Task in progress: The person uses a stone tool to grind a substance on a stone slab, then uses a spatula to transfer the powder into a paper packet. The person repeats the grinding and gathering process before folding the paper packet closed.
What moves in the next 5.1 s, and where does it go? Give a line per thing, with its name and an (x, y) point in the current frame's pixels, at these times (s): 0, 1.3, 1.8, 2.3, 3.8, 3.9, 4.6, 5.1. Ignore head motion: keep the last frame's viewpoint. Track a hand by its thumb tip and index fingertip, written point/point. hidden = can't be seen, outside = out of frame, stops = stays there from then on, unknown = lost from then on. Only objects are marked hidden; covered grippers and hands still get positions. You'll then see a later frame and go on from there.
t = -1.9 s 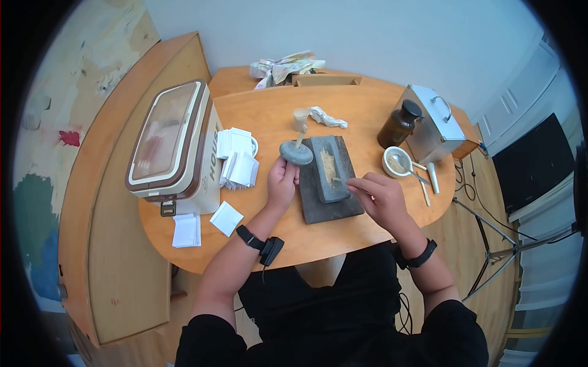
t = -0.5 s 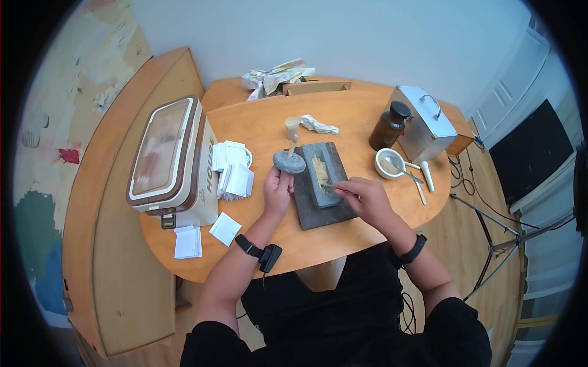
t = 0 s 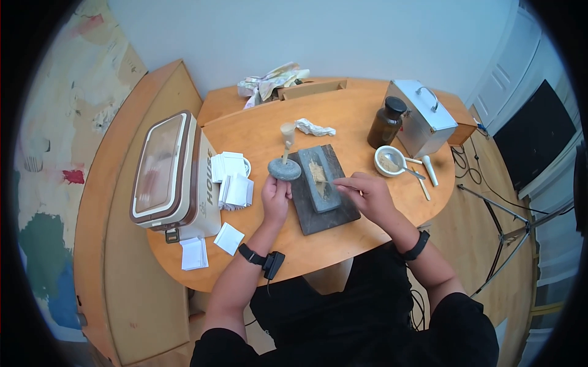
thin metal spatula: (329, 183) (325, 185) (322, 180) (327, 185) (332, 198) (328, 189) (325, 186) (332, 194)

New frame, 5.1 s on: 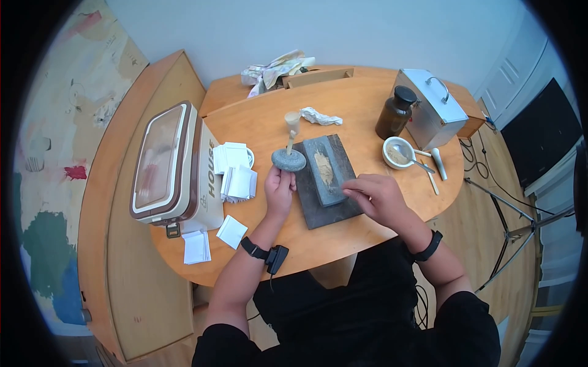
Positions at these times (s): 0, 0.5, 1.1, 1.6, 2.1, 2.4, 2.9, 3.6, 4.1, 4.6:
thin metal spatula: (339, 187) (334, 182) (322, 153) (325, 161) (325, 166) (326, 163) (325, 157) (322, 158) (326, 160) (325, 162)
right hand: (345, 193)/(344, 188) (346, 194)/(345, 188) (332, 160)/(329, 154) (340, 170)/(331, 165) (336, 172)/(329, 167) (336, 169)/(331, 163) stops

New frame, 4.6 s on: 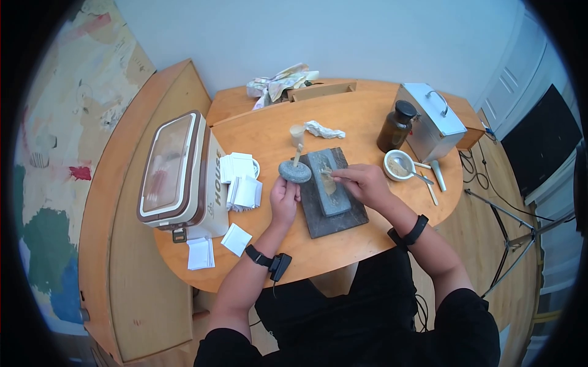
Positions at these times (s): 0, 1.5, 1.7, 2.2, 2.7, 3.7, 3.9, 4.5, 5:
thin metal spatula: (329, 173) (327, 172) (326, 174) (328, 171) (329, 173) (323, 176) (329, 172) (330, 187) (330, 187)
right hand: (338, 179)/(334, 174) (338, 179)/(335, 174) (338, 180)/(333, 174) (341, 180)/(336, 174) (340, 181)/(337, 176) (334, 182)/(329, 177) (340, 180)/(337, 175) (338, 188)/(337, 185) (338, 188)/(336, 184)

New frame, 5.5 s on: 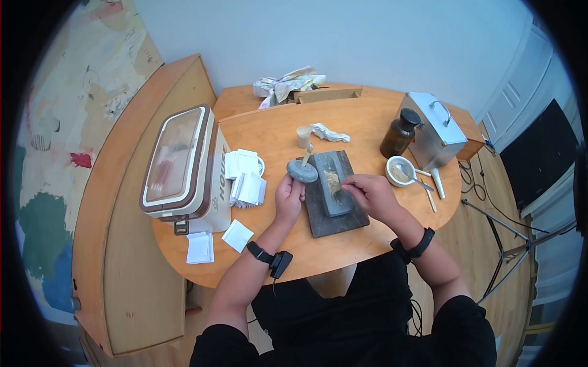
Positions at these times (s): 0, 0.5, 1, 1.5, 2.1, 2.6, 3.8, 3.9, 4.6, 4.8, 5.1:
stone grinding wheel with wooden axle: (302, 172) (301, 171) (301, 171) (302, 173) (307, 176) (333, 169) (333, 169) (333, 169) (329, 165) (329, 162) (332, 167)
thin metal spatula: (340, 187) (348, 186) (387, 191) (393, 198) (382, 205) stops
left hand: (298, 177)/(304, 176) (298, 177)/(303, 176) (298, 177)/(303, 175) (299, 178)/(304, 177) (302, 181)/(307, 179) (321, 177)/(322, 177) (323, 175)/(318, 173) (322, 177)/(318, 173) (320, 171)/(316, 165) (317, 166)/(313, 161) (319, 177)/(316, 172)
right hand: (345, 187)/(345, 184) (355, 188)/(354, 185) (397, 195)/(393, 191) (400, 200)/(398, 196) (396, 195)/(397, 189) (361, 160)/(354, 154) (357, 170)/(357, 165) (358, 170)/(357, 165) (355, 166)/(353, 162) (353, 162)/(349, 159) (355, 166)/(351, 163)

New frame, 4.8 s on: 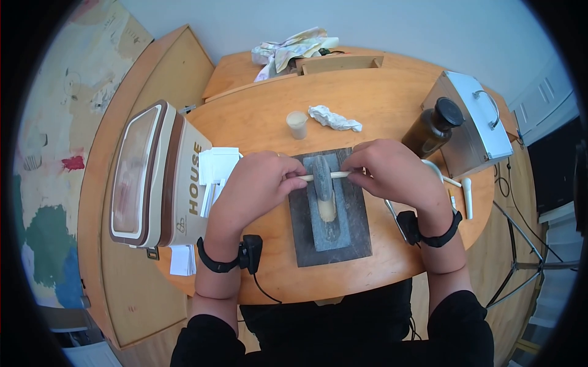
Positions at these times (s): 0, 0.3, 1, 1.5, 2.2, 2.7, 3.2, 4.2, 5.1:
stone grinding wheel with wooden axle: (322, 177) (325, 186) (324, 175) (329, 215) (326, 184) (327, 200) (325, 192) (327, 203) (326, 198)
left hand: (303, 185)/(300, 175) (305, 201)/(302, 192) (305, 184)/(302, 175) (306, 227)/(306, 216) (306, 196)/(303, 189) (306, 210)/(305, 201) (307, 203)/(305, 195) (306, 212)/(303, 205) (307, 208)/(304, 201)
right hand: (358, 179)/(353, 173) (360, 184)/(356, 180) (354, 180)/(352, 174) (360, 211)/(355, 206) (354, 183)/(352, 177) (357, 202)/(355, 197) (356, 191)/(353, 185) (357, 201)/(356, 196) (356, 195)/(354, 190)

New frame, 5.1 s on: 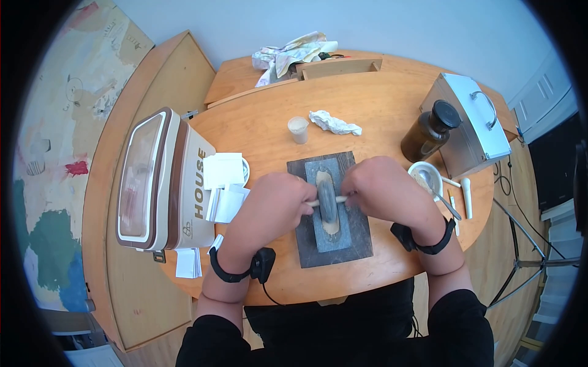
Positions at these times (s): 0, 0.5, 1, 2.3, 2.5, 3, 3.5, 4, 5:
stone grinding wheel with wooden axle: (327, 201) (326, 190) (326, 192) (330, 210) (326, 183) (330, 212) (327, 189) (328, 197) (331, 214)
left hand: (309, 210)/(306, 204) (309, 198)/(306, 192) (310, 201)/(307, 196) (312, 218)/(308, 211) (311, 192)/(306, 185) (314, 221)/(310, 211) (312, 193)/(309, 187) (314, 205)/(310, 198) (312, 221)/(309, 214)
right hand: (356, 198)/(354, 192) (355, 191)/(353, 187) (354, 191)/(354, 187) (358, 211)/(356, 206) (355, 187)/(352, 183) (361, 209)/(359, 204) (356, 194)/(355, 188) (359, 195)/(356, 189) (359, 209)/(356, 202)

